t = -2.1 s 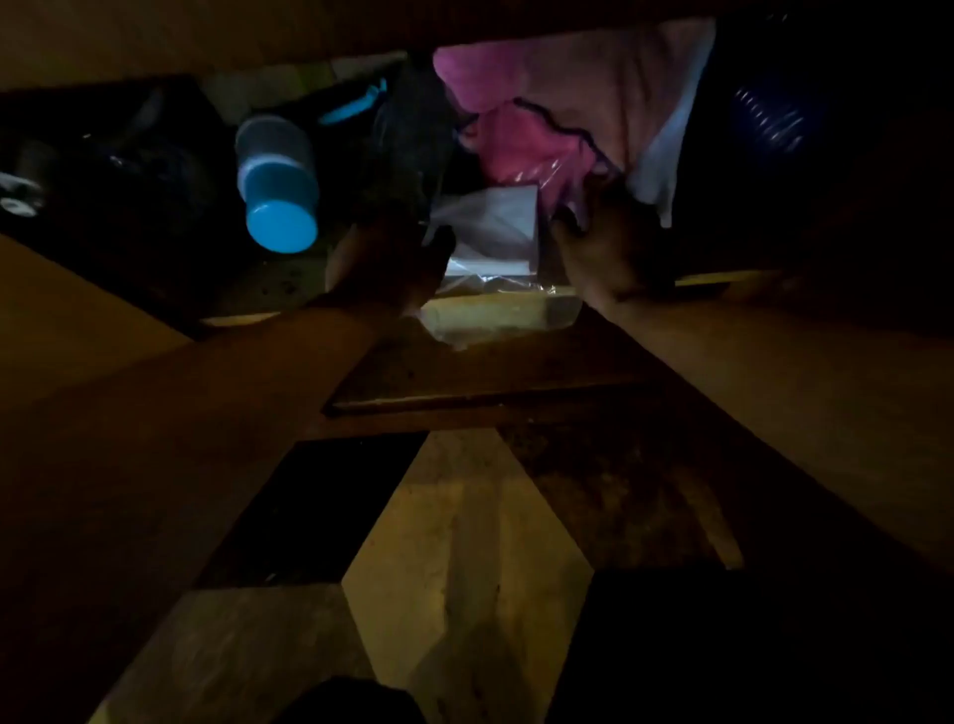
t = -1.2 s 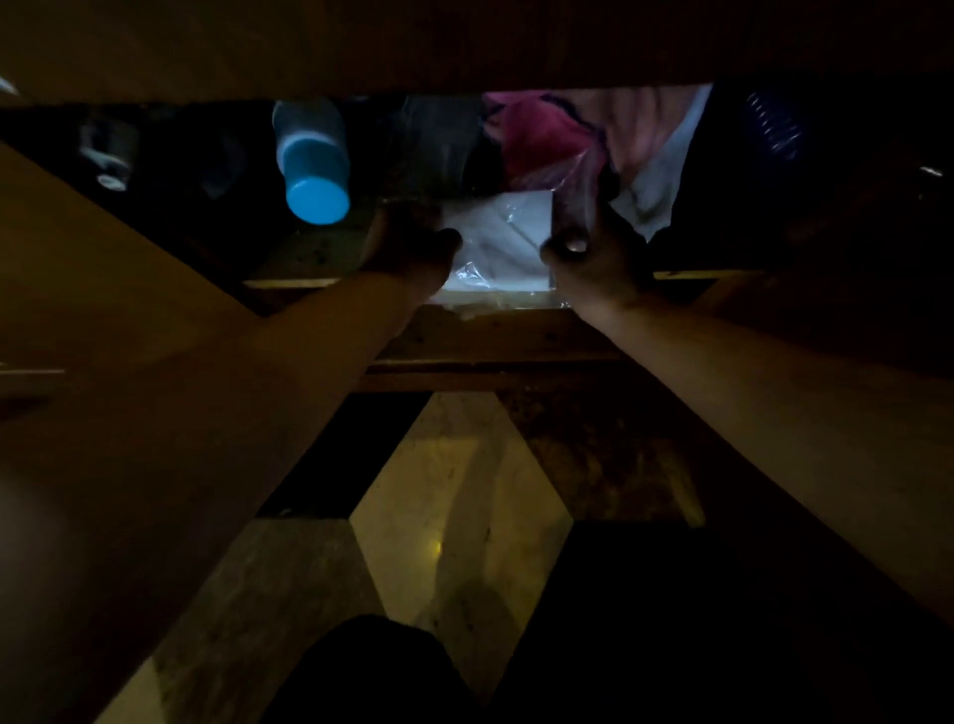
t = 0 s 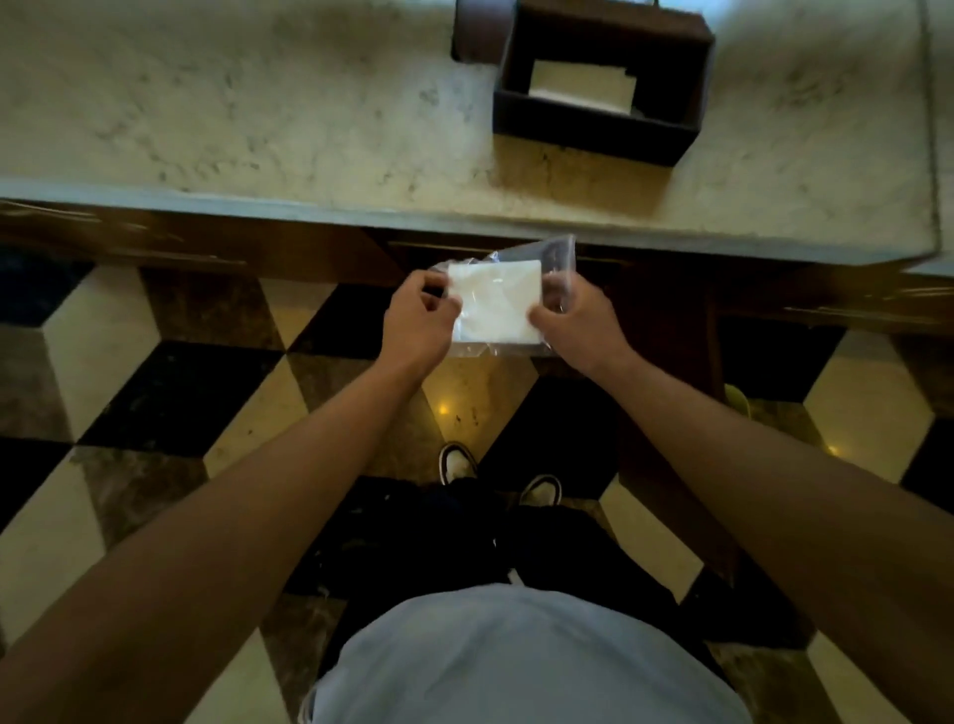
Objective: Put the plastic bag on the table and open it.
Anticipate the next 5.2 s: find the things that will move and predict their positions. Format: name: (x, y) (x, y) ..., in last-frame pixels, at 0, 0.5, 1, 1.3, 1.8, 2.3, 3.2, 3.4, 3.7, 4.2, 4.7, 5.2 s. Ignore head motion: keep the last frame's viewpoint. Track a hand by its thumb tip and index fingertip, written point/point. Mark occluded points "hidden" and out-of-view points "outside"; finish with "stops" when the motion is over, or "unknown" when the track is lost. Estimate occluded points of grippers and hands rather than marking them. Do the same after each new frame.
clear plastic zip bag: (504, 300) (449, 192) (445, 98) (437, 84) (424, 52) (424, 29) (425, 44) (431, 46) (434, 37) (435, 33) (433, 5) (448, 38)
stack of white tissues: (495, 302) (439, 196) (433, 103) (426, 90) (411, 58) (409, 45) (414, 60) (418, 59) (429, 52) (426, 39) (428, 13) (444, 55)
left hand: (452, 291)/(448, 277) (392, 201)/(389, 191) (400, 121)/(397, 118) (397, 117)/(396, 113) (390, 30)/(379, 41) outside/(427, 2) (421, 1)/(423, 27) outside/(427, 24) outside/(419, 17) (393, 18)/(362, 32) outside outside/(442, 16)
right hand: (529, 306)/(533, 279) (473, 185)/(475, 165) (471, 73)/(461, 58) (466, 33)/(465, 35) outside/(432, 2) outside/(431, 2) (423, 6)/(436, 35) (428, 3)/(432, 44) outside/(439, 27) outside outside (454, 10)/(448, 26)

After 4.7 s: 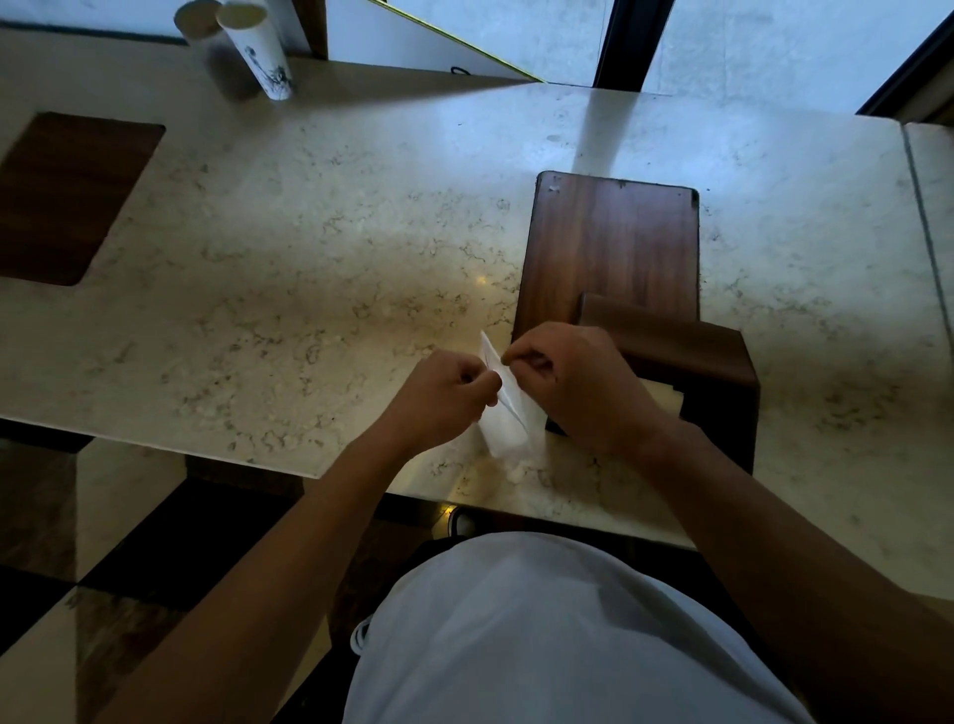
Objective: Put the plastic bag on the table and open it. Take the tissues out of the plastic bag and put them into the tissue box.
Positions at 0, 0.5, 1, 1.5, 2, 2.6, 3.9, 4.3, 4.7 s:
clear plastic zip bag: (510, 415) (520, 422) (516, 414) (514, 405) (525, 417) (518, 435) (441, 390) (434, 394) (446, 410)
stack of white tissues: (505, 421) (514, 438) (506, 414) (476, 408) (489, 419) (505, 431) (583, 388) (575, 379) (554, 384)
left hand: (491, 376)/(494, 405) (515, 385)/(516, 415) (473, 364)/(486, 408) (453, 369)/(470, 383) (484, 413)/(496, 395) (509, 425)/(512, 400) (381, 399)/(374, 389) (403, 434)/(402, 433) (426, 471)/(428, 473)
right hand: (516, 357)/(506, 353) (526, 393)/(517, 395) (513, 401)/(511, 374) (563, 375)/(538, 366) (560, 407)/(551, 404) (520, 432)/(536, 429) (607, 387)/(602, 369) (598, 383)/(594, 366) (575, 385)/(576, 372)

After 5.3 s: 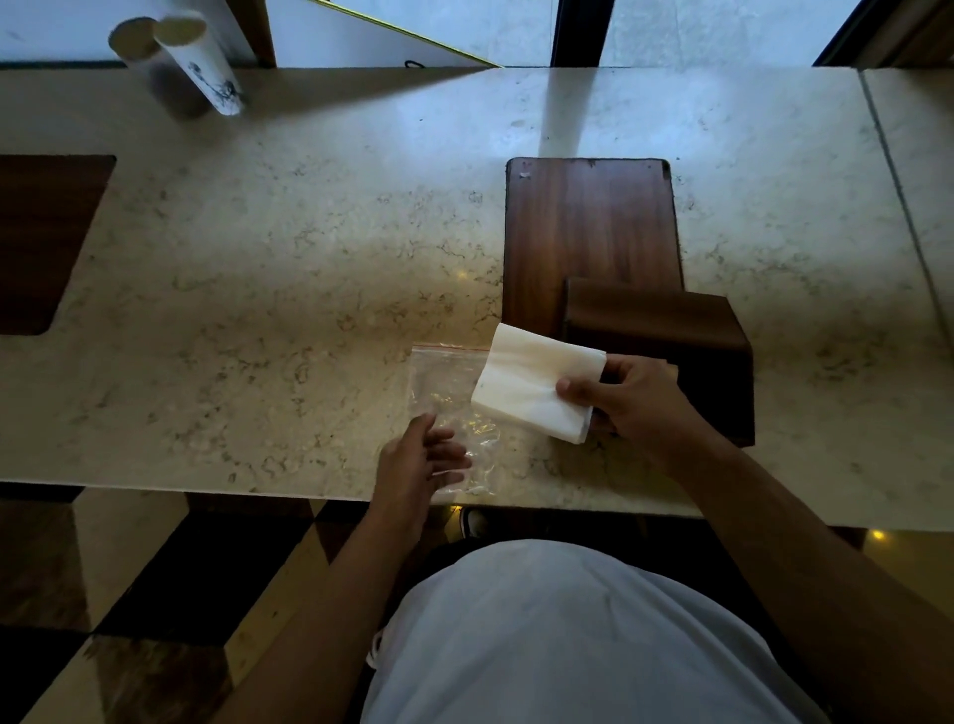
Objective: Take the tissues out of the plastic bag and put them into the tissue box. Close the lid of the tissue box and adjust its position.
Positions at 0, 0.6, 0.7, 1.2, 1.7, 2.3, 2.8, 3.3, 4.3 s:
stack of white tissues: (538, 384) (609, 401) (636, 394) (679, 365) (658, 370) (658, 377) (665, 368) stops
left hand: (435, 411)/(462, 435) (567, 378)/(574, 366) (582, 374)/(589, 362) (616, 343)/(603, 340) (603, 350)/(593, 357) (605, 361)/(594, 365) (603, 327)/(597, 338) (574, 305)/(565, 308) (543, 307)/(545, 310)
right hand: (560, 382)/(563, 368) (620, 399)/(620, 378) (641, 396)/(638, 369) (684, 364)/(679, 359) (664, 375)/(674, 385) (669, 377)/(682, 386) (705, 347)/(701, 352) (735, 326)/(729, 327) (774, 313)/(756, 319)

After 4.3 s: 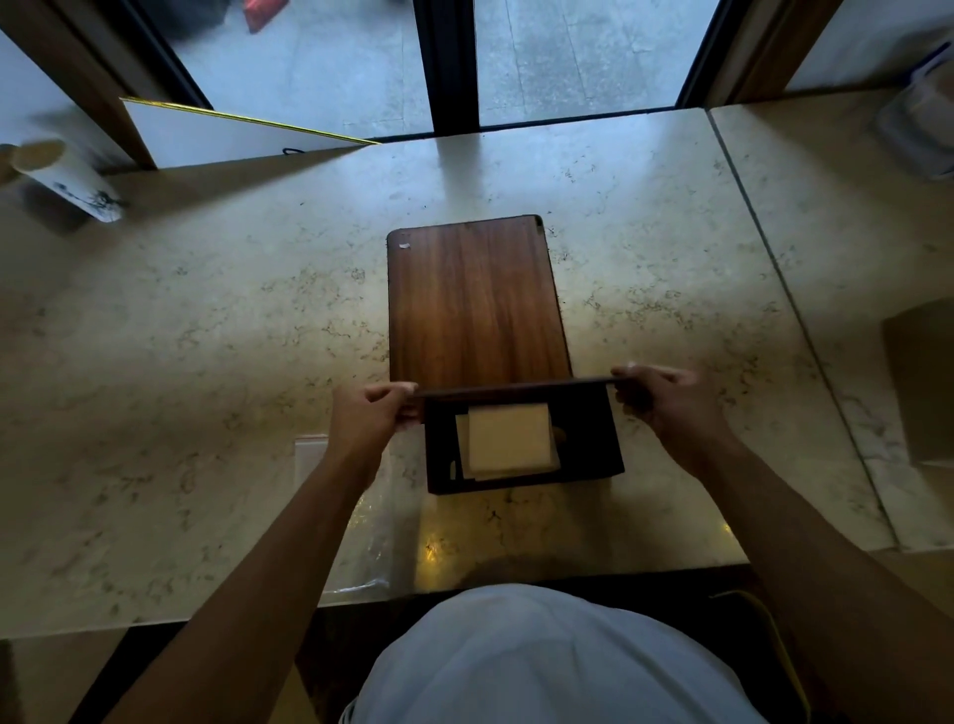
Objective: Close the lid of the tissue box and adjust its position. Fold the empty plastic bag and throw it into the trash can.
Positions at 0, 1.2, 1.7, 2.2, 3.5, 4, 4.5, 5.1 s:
dark brown tissue box with hinged lid: (522, 434) (523, 436) (524, 437) (518, 405) (518, 447) stops
left hand: (407, 390)/(413, 391) (433, 390)/(442, 438) (445, 397)/(434, 442) (423, 373)/(423, 389) (423, 445)/(416, 429) (422, 445)/(414, 429) (390, 396)/(383, 384) (286, 469)/(280, 459)
right hand: (626, 368)/(616, 373) (616, 383)/(595, 427) (588, 388)/(600, 430) (606, 370)/(600, 379) (602, 432)/(606, 397) (599, 431)/(603, 400) (535, 379)/(541, 339) (381, 427)/(373, 399)

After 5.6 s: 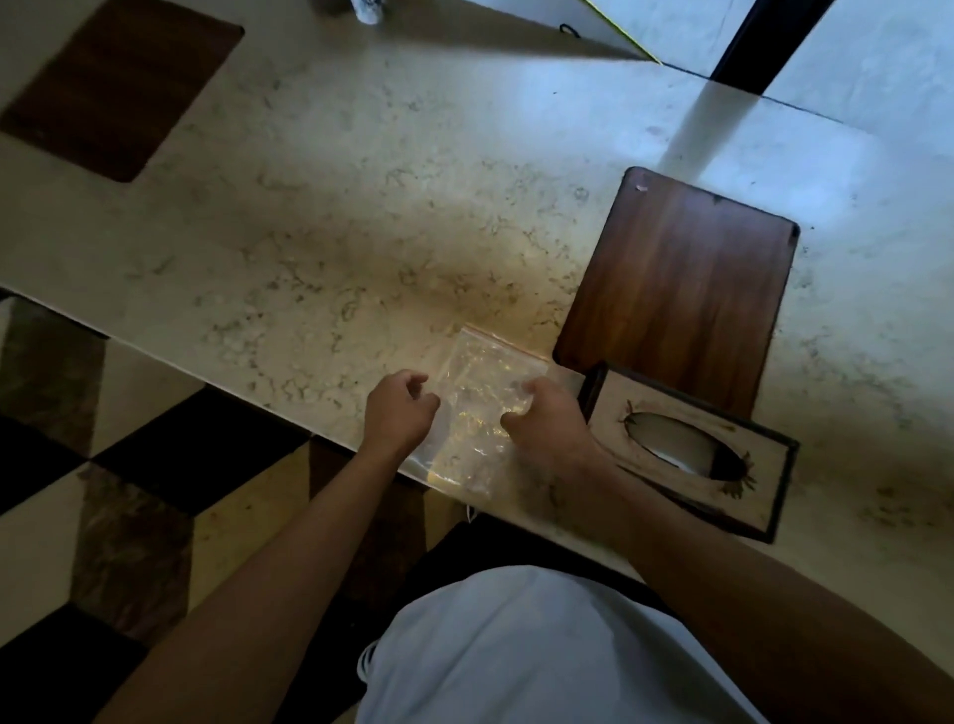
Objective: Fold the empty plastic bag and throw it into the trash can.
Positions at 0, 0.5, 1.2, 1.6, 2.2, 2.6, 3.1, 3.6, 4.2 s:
clear plastic zip bag: (477, 412) (472, 416) (508, 386) (594, 356) (720, 420) (779, 431) (921, 544) outside outside
left hand: (434, 395)/(425, 378) (438, 394)/(432, 381) (467, 370)/(466, 377) (544, 341)/(551, 330) (671, 372)/(673, 348) (734, 416)/(725, 413) (877, 498)/(874, 497) outside outside
right hand: (507, 413)/(524, 386) (510, 408)/(524, 405) (544, 366)/(524, 374) (638, 357)/(623, 334) (783, 392)/(762, 388) (818, 436)/(844, 396) (938, 607)/(943, 598) outside outside

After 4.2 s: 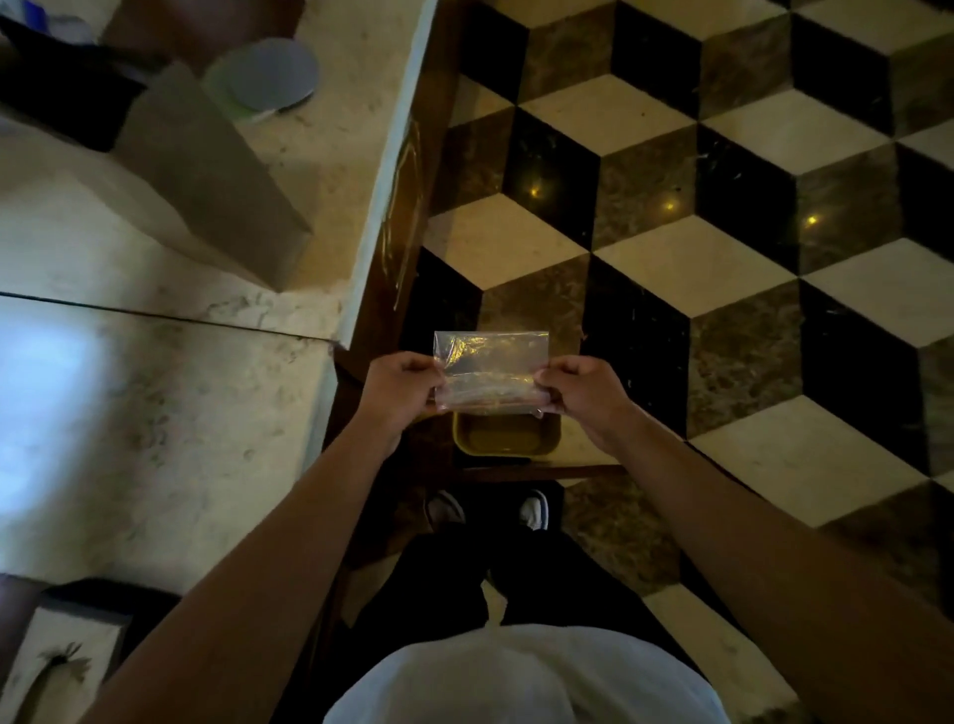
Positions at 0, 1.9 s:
clear plastic zip bag: (492, 373) (507, 428)
left hand: (441, 379)/(445, 375) (493, 404)/(487, 408)

